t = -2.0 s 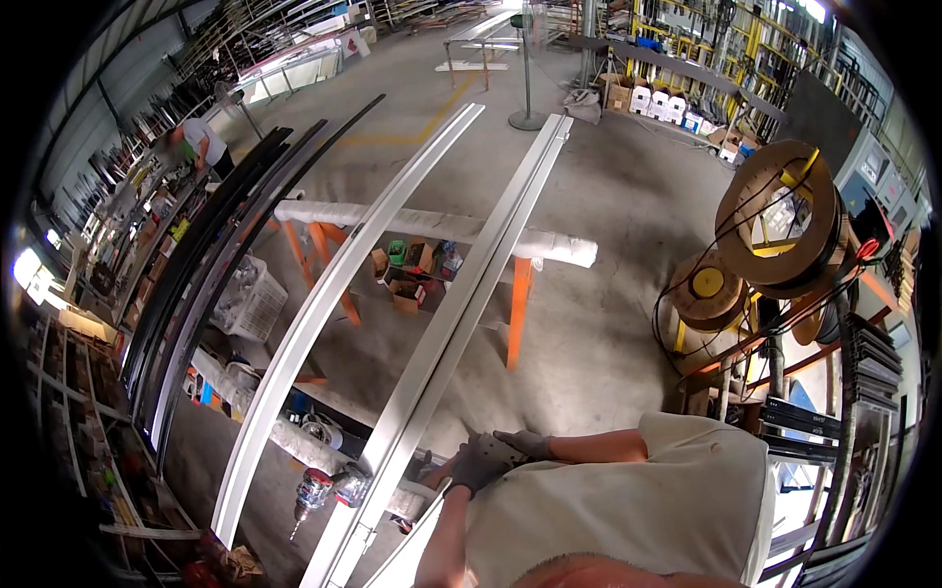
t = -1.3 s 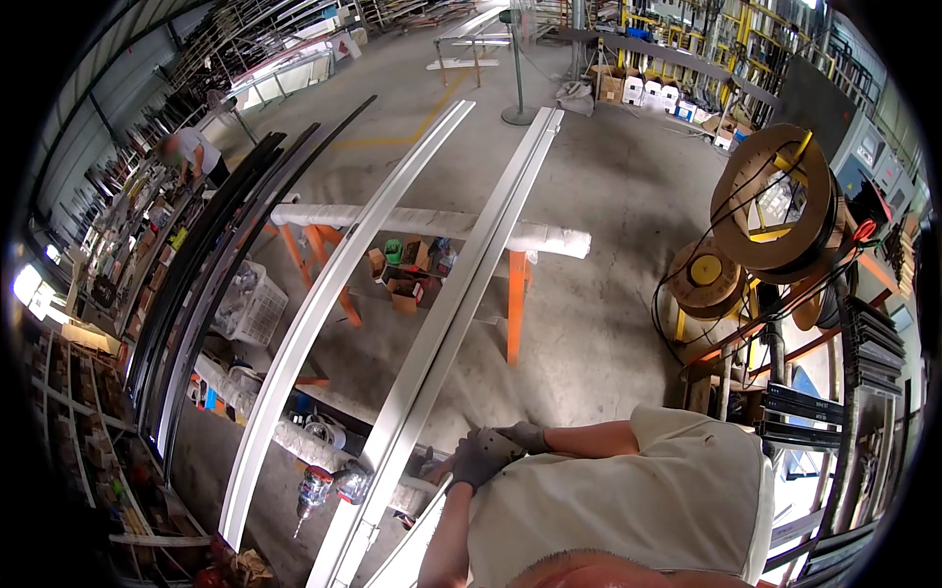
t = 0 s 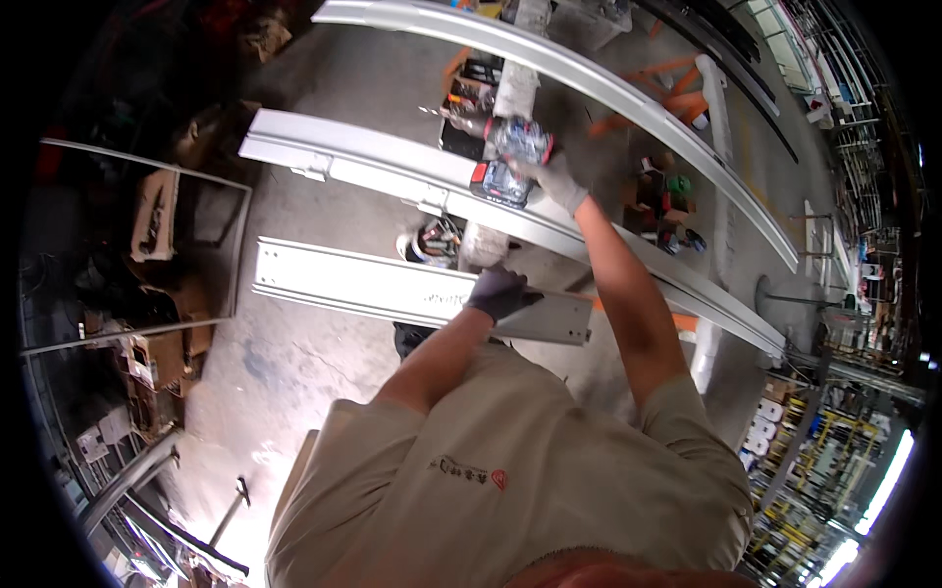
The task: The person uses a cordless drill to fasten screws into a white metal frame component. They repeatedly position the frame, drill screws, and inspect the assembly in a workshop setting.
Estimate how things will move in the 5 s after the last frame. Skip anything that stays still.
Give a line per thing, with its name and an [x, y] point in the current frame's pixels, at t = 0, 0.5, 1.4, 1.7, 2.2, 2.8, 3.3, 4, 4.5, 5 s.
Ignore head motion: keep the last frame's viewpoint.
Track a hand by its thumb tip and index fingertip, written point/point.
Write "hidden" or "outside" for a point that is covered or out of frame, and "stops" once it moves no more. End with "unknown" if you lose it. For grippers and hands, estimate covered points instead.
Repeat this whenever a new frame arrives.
cordless drill: [512, 150] [669, 314] [610, 368] [610, 365] [609, 360] [611, 359] [613, 358] [613, 361] stops
short white metal frame profile with holes: [419, 293] [425, 303] [437, 301] stops
right hand: [509, 164]/[510, 152] [674, 326]/[657, 299] [598, 388]/[602, 372] [598, 385]/[601, 370] [596, 381]/[600, 365] [599, 377]/[603, 365] [600, 378]/[604, 366] [600, 381]/[605, 364] [598, 383]/[601, 368] [597, 383]/[601, 373]

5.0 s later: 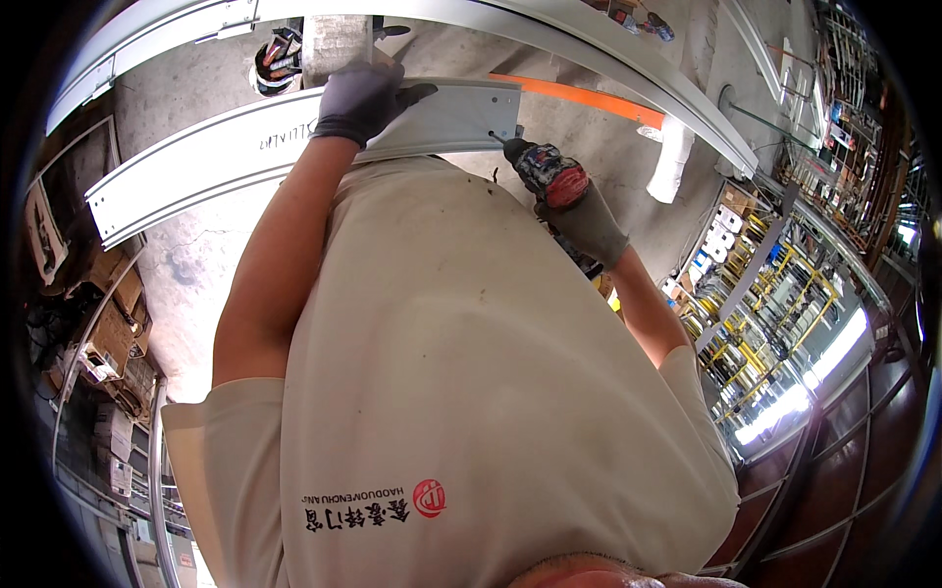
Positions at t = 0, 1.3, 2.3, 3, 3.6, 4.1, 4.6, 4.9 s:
cordless drill: [551, 179] [553, 174] [554, 176] [561, 175] [580, 178] outside outside outside
right hand: [537, 206]/[543, 190] [536, 202]/[541, 189] [537, 202]/[543, 185] [539, 200]/[547, 198] [561, 205]/[559, 180] outside outside outside

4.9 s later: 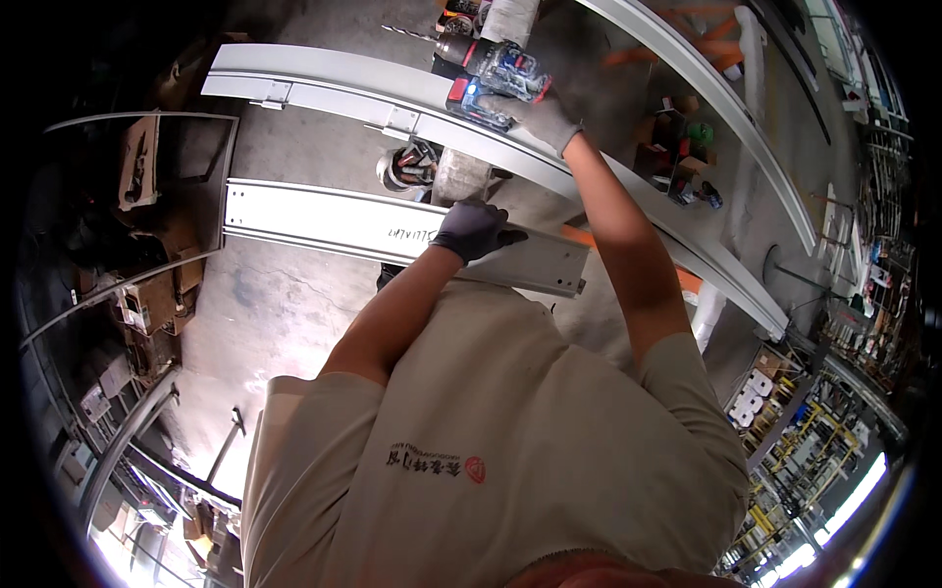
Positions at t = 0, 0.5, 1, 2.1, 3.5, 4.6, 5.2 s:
short white metal frame profile with holes: [403, 232] [417, 235] [458, 242] [467, 255] [449, 242] stops
left hand: [522, 237]/[493, 229] [512, 237]/[488, 225] [506, 232]/[493, 209] [542, 312]/[566, 253] [540, 285]/[568, 260] [528, 295]/[572, 251] [540, 275]/[559, 244]
right hand: [481, 103]/[485, 84] [609, 236]/[613, 227] [586, 287]/[565, 281] [571, 322]/[560, 311] [558, 309]/[546, 295] [562, 307]/[548, 291] [565, 304]/[552, 291]

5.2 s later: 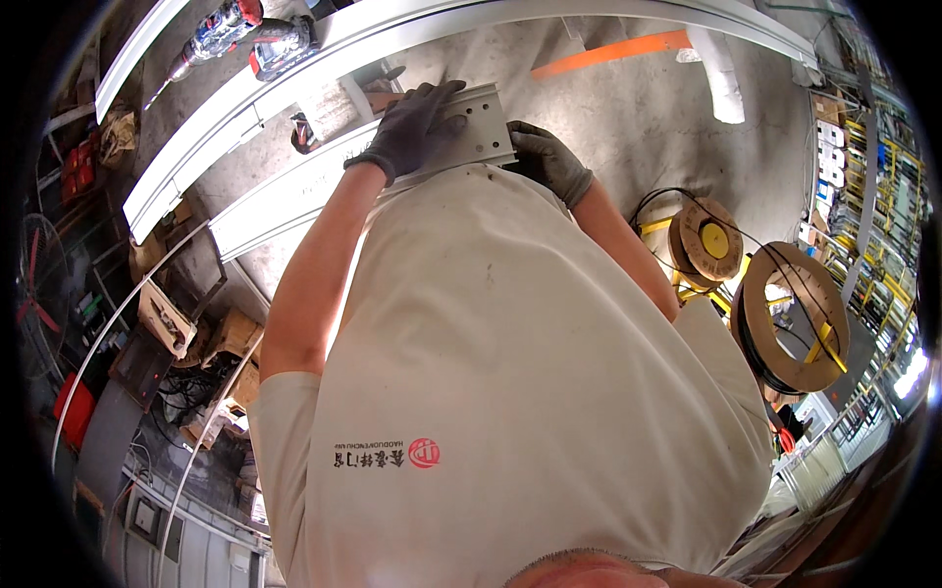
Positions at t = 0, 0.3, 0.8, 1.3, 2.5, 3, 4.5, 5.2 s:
short white metal frame profile with holes: [350, 165] [349, 166] [349, 166] [356, 159] [324, 98] [339, 99] [354, 180] [351, 181]
left hand: [463, 126]/[459, 85] [457, 136]/[446, 84] [471, 144]/[461, 88] [472, 100]/[441, 87] outside outside [477, 147]/[463, 85] [476, 150]/[465, 88]
right hand: [515, 133]/[495, 131] [509, 126]/[487, 127] [498, 131]/[492, 138] [596, 101]/[558, 116] [716, 202]/[508, 49] [728, 206]/[525, 50] [498, 97]/[476, 110] [499, 98]/[478, 121]

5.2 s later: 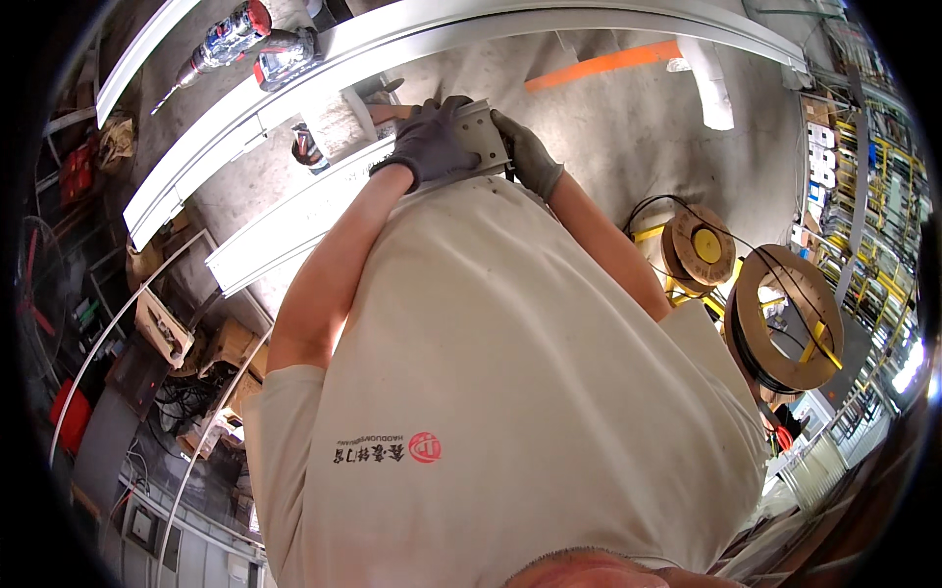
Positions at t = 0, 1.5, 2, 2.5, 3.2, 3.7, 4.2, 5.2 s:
cordless drill: [247, 40] [247, 40] [247, 40] [247, 40] [246, 44] [230, 58] stops
short white metal frame profile with holes: [353, 191] [339, 198] [349, 196] [341, 204] [337, 212] [341, 208] stops
left hand: [474, 161]/[464, 101] [485, 158]/[472, 105] [462, 147]/[451, 103] [425, 129]/[406, 137] [438, 131]/[419, 135] [433, 128]/[415, 138] stops
right hand: [496, 111]/[476, 133] [508, 113]/[480, 126] [496, 112]/[486, 141] [493, 85]/[511, 66] [299, 47]/[297, 1] [427, 49]/[418, 23] [491, 131]/[490, 143] [393, 50]/outside

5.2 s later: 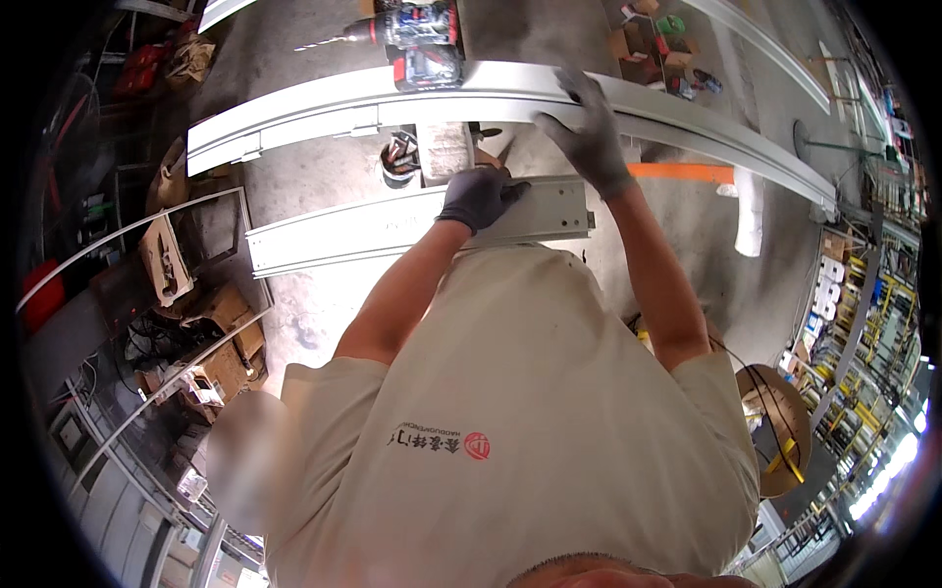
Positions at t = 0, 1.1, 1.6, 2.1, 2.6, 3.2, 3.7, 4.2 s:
cordless drill: [419, 32] [620, 237] [604, 240] [597, 230] stops
right hand: [538, 112]/[557, 69] [620, 282]/[618, 235] [600, 280]/[607, 235] [597, 267]/[598, 228] [602, 264]/[602, 231] [598, 269]/[600, 237] [592, 266]/[592, 236] [591, 265]/[592, 237]

